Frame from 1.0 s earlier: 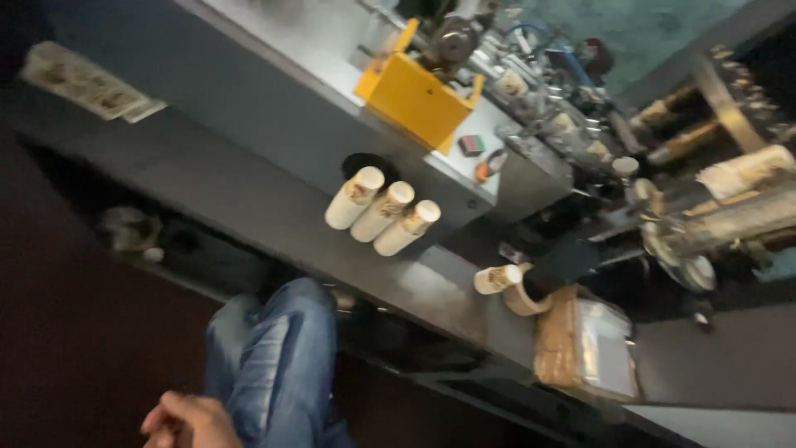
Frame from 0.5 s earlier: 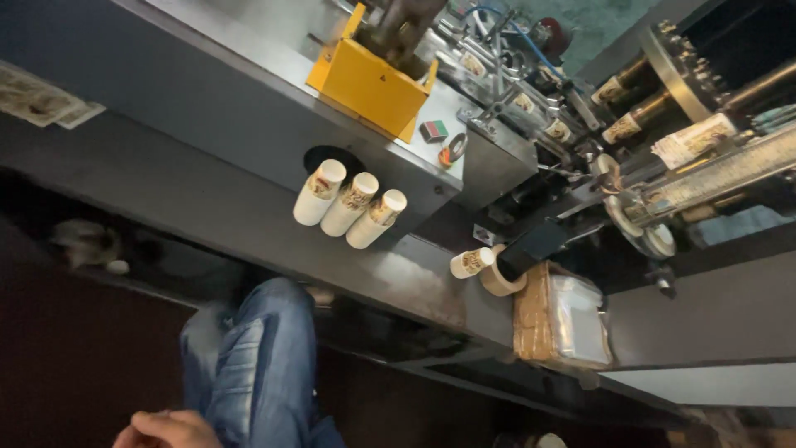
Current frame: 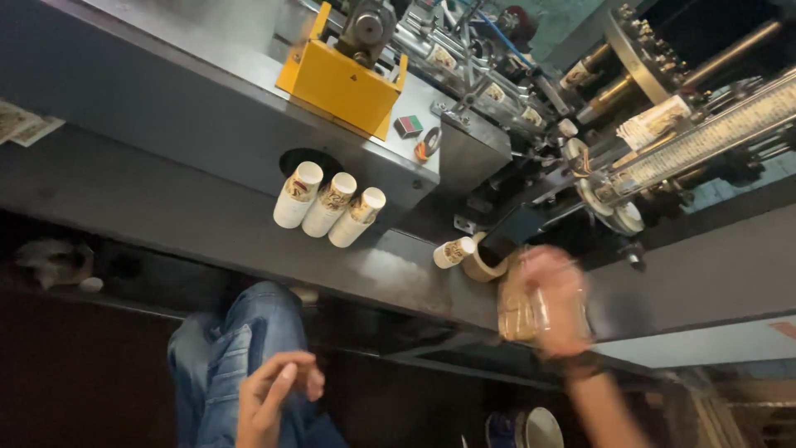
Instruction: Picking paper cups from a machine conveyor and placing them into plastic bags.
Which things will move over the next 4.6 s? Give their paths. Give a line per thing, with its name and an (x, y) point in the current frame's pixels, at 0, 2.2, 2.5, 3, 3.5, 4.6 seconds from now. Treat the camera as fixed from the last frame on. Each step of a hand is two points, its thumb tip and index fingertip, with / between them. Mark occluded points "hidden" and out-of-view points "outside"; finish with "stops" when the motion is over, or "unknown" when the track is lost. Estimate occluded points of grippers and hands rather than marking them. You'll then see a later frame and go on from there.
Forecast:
tall stack of printed paper cups: hidden (366, 328) (357, 347) (419, 268) (384, 230) (379, 233)
tall stack of printed paper cups: hidden (327, 428) (323, 444) (330, 425) (332, 424) (340, 434)
right hand: (538, 260)/(528, 262) (382, 305)/(376, 281) (348, 381)/(341, 351) (386, 300)/(400, 275) (367, 247)/(384, 230) (346, 408)/(338, 372)

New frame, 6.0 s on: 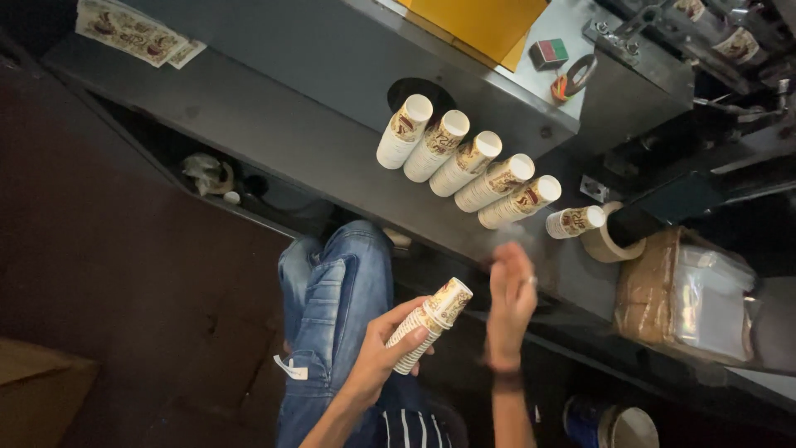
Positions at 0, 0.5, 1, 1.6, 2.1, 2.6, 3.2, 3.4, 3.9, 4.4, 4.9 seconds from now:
tall stack of printed paper cups: (428, 326) (426, 328) (427, 328) (426, 327) (426, 327) (425, 331) (431, 335) (426, 344) (477, 315) (593, 218) (455, 309)
short stack of printed paper cups: (575, 221) (575, 221) (575, 221) (575, 221) (575, 221) (575, 221) (575, 221) (575, 221) (575, 221) (554, 230) (495, 270)
left hand: (425, 329)/(432, 299) (425, 331)/(434, 304) (425, 332)/(432, 304) (424, 331)/(431, 304) (425, 330)/(432, 304) (424, 329)/(432, 314) (425, 326)/(434, 320) (405, 308)/(428, 318) (379, 295)/(417, 286) (396, 306)/(422, 299) (408, 309)/(424, 292)
right hand: (495, 264)/(513, 240) (565, 214)/(604, 185) (509, 216)/(534, 208) (517, 245)/(547, 235) (516, 238)/(565, 215) (550, 228)/(593, 206) (487, 273)/(501, 247) (435, 337)/(451, 296) (443, 323)/(460, 296) (547, 226)/(585, 221) (442, 320)/(464, 279)

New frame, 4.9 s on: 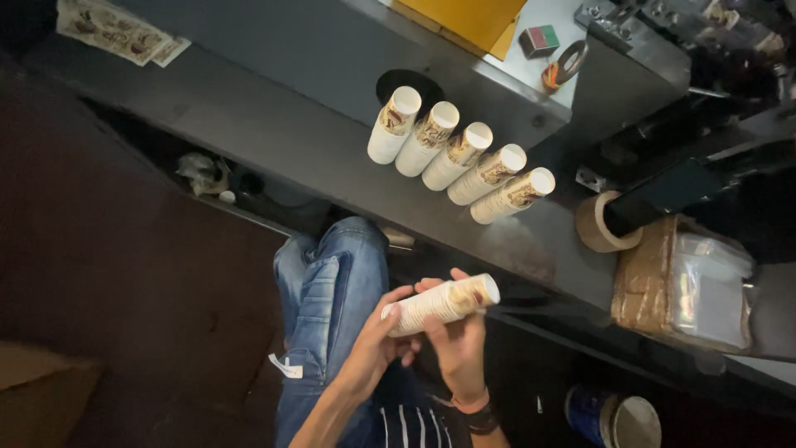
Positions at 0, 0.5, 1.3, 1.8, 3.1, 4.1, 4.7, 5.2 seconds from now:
tall stack of printed paper cups: (443, 305) (536, 254) (531, 218) (531, 218) (531, 218) (533, 221) (539, 218) (539, 218)
short stack of printed paper cups: (482, 266) (412, 315) (431, 317) (421, 318) hidden hidden (544, 199) (544, 199)
left hand: (397, 306)/(413, 289) (393, 302)/(420, 302) (403, 308)/(419, 311) (403, 310)/(418, 304) (404, 313)/(420, 303) (406, 316)/(422, 313) stops
right hand: (430, 317)/(452, 275) (491, 271)/(519, 247) (445, 323)/(461, 286) (511, 222)/(562, 204) (522, 249)/(550, 244) (526, 230)/(551, 219) (521, 258)/(552, 249) (522, 257)/(579, 239)

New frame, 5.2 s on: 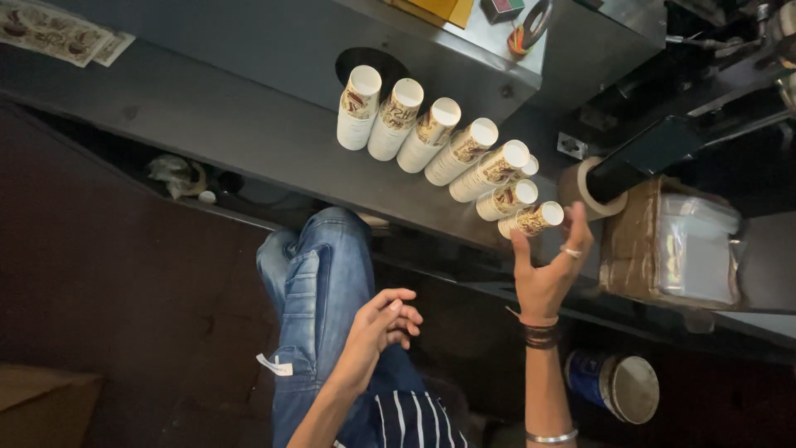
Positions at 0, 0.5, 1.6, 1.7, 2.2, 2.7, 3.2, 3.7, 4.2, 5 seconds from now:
clear plastic bags: hidden hidden hidden hidden (693, 234) (690, 231) (690, 231) (695, 230) (713, 237) (267, 375)
left hand: (397, 302)/(413, 297) (397, 301)/(414, 297) (394, 300)/(410, 295) (393, 299)/(409, 293) (397, 297)/(413, 292) (395, 296)/(411, 292) (394, 296)/(411, 292) (393, 294)/(410, 291) (392, 296)/(410, 293) (280, 379)/(279, 361)
right hand: (509, 230)/(567, 205) (497, 224)/(534, 191) (482, 221)/(524, 201) (499, 231)/(550, 199) (662, 262)/(673, 249) (665, 260)/(670, 255) (665, 259)/(672, 252) (675, 255)/(680, 261) (736, 259)/(734, 263) (305, 376)/(318, 346)

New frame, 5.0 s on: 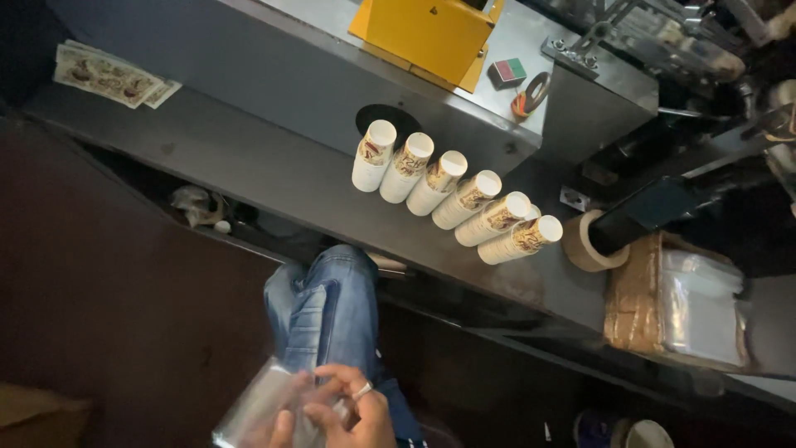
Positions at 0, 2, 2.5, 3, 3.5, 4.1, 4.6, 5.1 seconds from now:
clear plastic bags: (267, 408) (173, 429) (231, 390) (233, 392) (264, 380) (288, 386) (336, 397) (337, 411)
left hand: (276, 415)/(277, 395) (109, 397)/(138, 388) (246, 386)/(252, 351) (222, 375)/(216, 349) (258, 357)/(265, 337) (299, 359)/(308, 350) (360, 398)/(373, 390) (360, 408)/(369, 410)
right hand: (309, 410)/(323, 380) (307, 428)/(294, 405) (307, 426)/(305, 415) (391, 338)/(380, 312) (359, 385)/(357, 365) (358, 413)/(363, 345) (354, 339)/(355, 332) (357, 366)/(342, 327)

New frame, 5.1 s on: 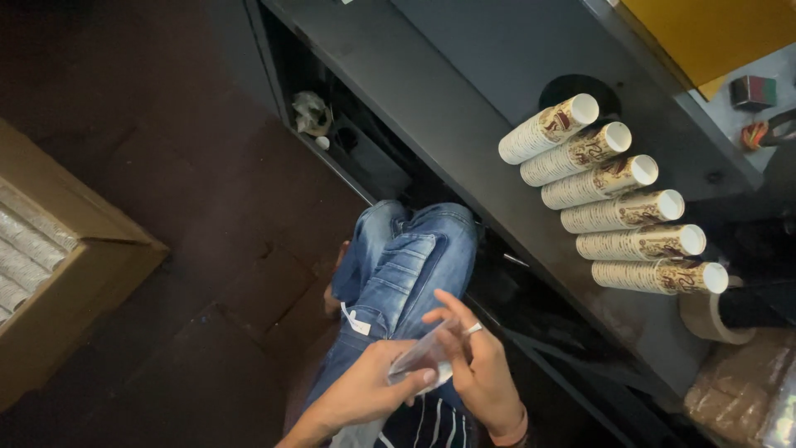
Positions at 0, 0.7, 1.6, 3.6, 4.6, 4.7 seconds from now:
clear plastic bags: (413, 367) (370, 321) (396, 346) (493, 381) (443, 335) (391, 336)
left hand: (432, 374)/(432, 379) (280, 306)/(292, 288) unknown
right hand: (442, 335)/(440, 294) (460, 333)/(453, 325) (390, 350)/(425, 311) (519, 410)/(516, 408) (443, 405)/(442, 393) unknown

